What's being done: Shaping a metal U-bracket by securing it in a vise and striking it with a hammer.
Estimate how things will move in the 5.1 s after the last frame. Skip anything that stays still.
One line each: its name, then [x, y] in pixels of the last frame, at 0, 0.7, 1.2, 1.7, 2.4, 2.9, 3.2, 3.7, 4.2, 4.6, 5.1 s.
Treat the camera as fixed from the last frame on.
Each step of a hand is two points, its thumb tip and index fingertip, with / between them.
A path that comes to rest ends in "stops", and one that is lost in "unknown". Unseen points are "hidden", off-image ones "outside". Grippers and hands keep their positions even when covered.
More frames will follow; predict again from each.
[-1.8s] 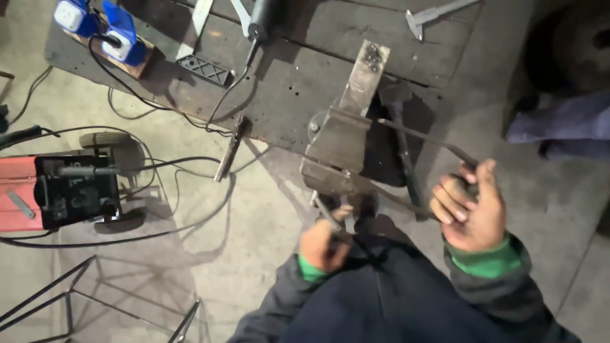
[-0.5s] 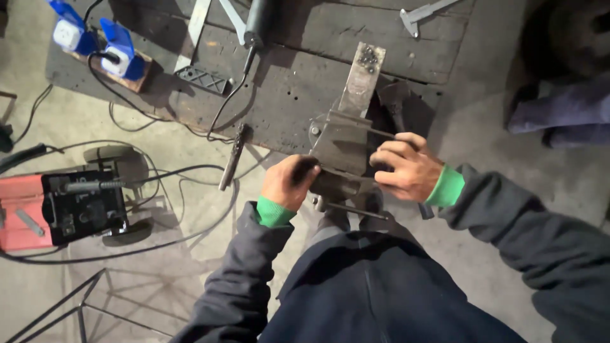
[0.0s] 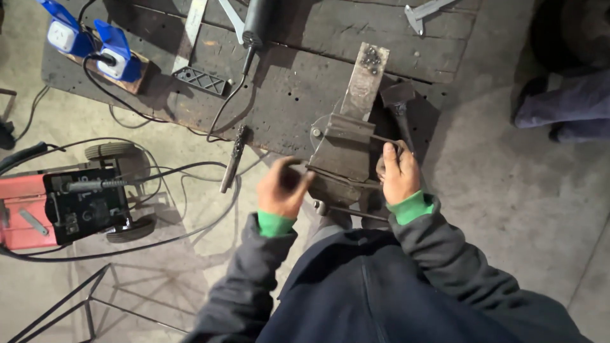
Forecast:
metal U-bracket: [374, 164] [370, 165] [370, 162] [368, 163] [368, 164] [371, 163] [372, 162] [364, 150] [372, 175] [369, 179] [358, 169]
steel vise handle: [355, 212] [343, 211] [279, 193] [344, 213] [343, 219] [321, 211] [302, 200] [315, 203] [364, 249] [374, 244] [371, 226]
left hand: [305, 175]/[297, 172] [366, 216]/[368, 215] [268, 200]/[259, 176] [353, 231]/[366, 220] [393, 261]/[392, 243] [316, 194]/[326, 196] [289, 183]/[299, 178] [292, 203]/[300, 211] [374, 279]/[370, 267] [412, 285]/[403, 267] [402, 287]/[397, 272]
right hand: [386, 145]/[382, 160] [379, 141]/[375, 154] [379, 141]/[372, 153] [375, 142]/[369, 152] [375, 140]/[369, 152] [378, 141]/[371, 146] [377, 140]/[372, 151] [373, 144]/[377, 135] [389, 151]/[379, 164] [385, 161]/[378, 159] [384, 155]/[377, 161]

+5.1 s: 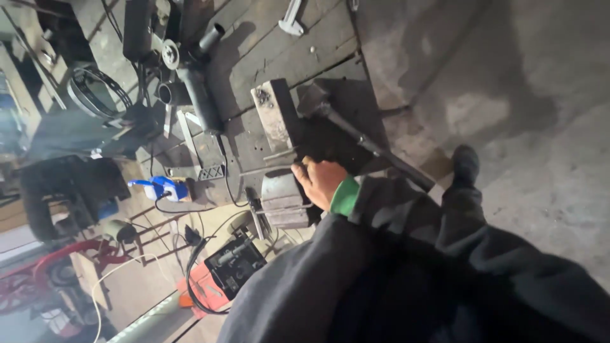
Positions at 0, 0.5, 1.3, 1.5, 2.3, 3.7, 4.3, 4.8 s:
metal U-bracket: [297, 183] [289, 169] [316, 176] [313, 178] [314, 153] [311, 139] [284, 174] [284, 238]
steel vise handle: [340, 227] [329, 211] [332, 224] [338, 217] [357, 192] [222, 244] stops
left hand: [409, 272]/[402, 256] [392, 277]/[386, 265] [259, 155]/[245, 151] [256, 157]/[243, 153] [252, 150]/[248, 140] [258, 149]/[252, 141] [182, 213]/[176, 186] [155, 338]/[147, 298]
right hand: [295, 166]/[308, 168] [334, 177]/[329, 167] [347, 219]/[367, 208] [348, 207]/[366, 199] [361, 202]/[378, 189] [233, 216]/[237, 201] [267, 168]/[272, 156] [287, 318]/[277, 301]

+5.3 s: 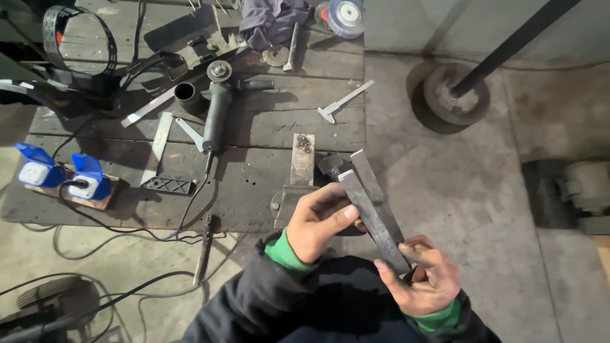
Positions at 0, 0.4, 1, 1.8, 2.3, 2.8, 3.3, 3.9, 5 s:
metal U-bracket: [376, 217] [389, 227] [380, 225] [326, 218] [336, 232] [313, 245] [317, 199] [336, 217] [320, 226]
left hand: [352, 212]/[364, 195] [350, 230]/[364, 208] [331, 240]/[348, 219] [304, 234]/[310, 190] [238, 230]/[267, 191] [304, 288]/[317, 227] [291, 235]/[291, 214] [286, 255]/[308, 241] [294, 275]/[309, 272]
right hand: [379, 262]/[406, 249] [414, 256]/[440, 241] [397, 257]/[419, 242] [334, 258]/[350, 246] [367, 248]/[375, 229] [304, 221]/[299, 194] [349, 190]/[335, 186] [390, 175]/[368, 187] [340, 166]/[324, 187]

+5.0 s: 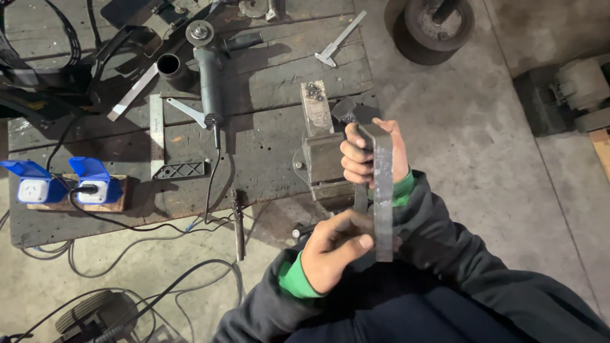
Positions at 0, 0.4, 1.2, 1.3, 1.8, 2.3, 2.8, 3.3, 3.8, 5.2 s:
metal U-bracket: [376, 186] [348, 165] [341, 170] [355, 179] [381, 183] [403, 164] [364, 157] [363, 162] [362, 166] [349, 163]
steel vise handle: [296, 233] [296, 233] [296, 233] [296, 233] [296, 233] [328, 224] [343, 219] [389, 207] [372, 220] [358, 218]
left hand: [367, 240]/[379, 234] [322, 209]/[330, 211] [305, 208]/[312, 209] [317, 208]/[321, 208] [381, 199]/[364, 184] [412, 175]/[389, 153] [273, 224]/[278, 218] [384, 251]/[368, 215] [384, 254]/[383, 218] [385, 208]/[394, 203]
right hand: [378, 119]/[366, 146] [386, 126]/[371, 145] [390, 155]/[387, 117] [385, 165]/[377, 128] [378, 202]/[368, 205] [397, 179]/[389, 170] [371, 178]/[373, 173] [366, 183]/[368, 178] [367, 187]/[367, 180] [349, 187]/[348, 179]

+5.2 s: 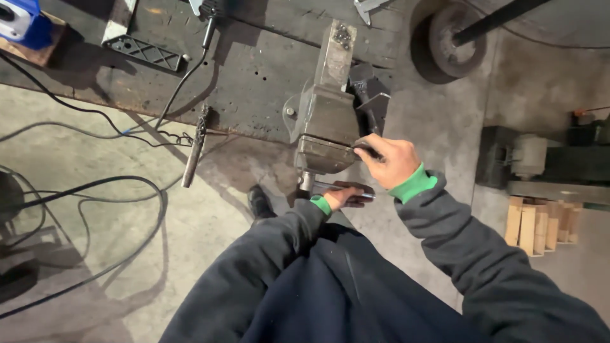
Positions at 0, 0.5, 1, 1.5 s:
metal U-bracket: [369, 129] [365, 131] [384, 138] [384, 138]
steel vise handle: [338, 189] [306, 186] [303, 186] [262, 208]
dark long-handled hammer: [365, 100] [365, 100] [365, 100] [361, 129]
left hand: [361, 192]/[370, 191] [318, 186]/[322, 181] [314, 190]/[314, 186] [269, 222]/[263, 211]
right hand: [356, 153]/[359, 145] [355, 153]/[358, 143] [407, 172]/[419, 163] [370, 174]/[375, 175]

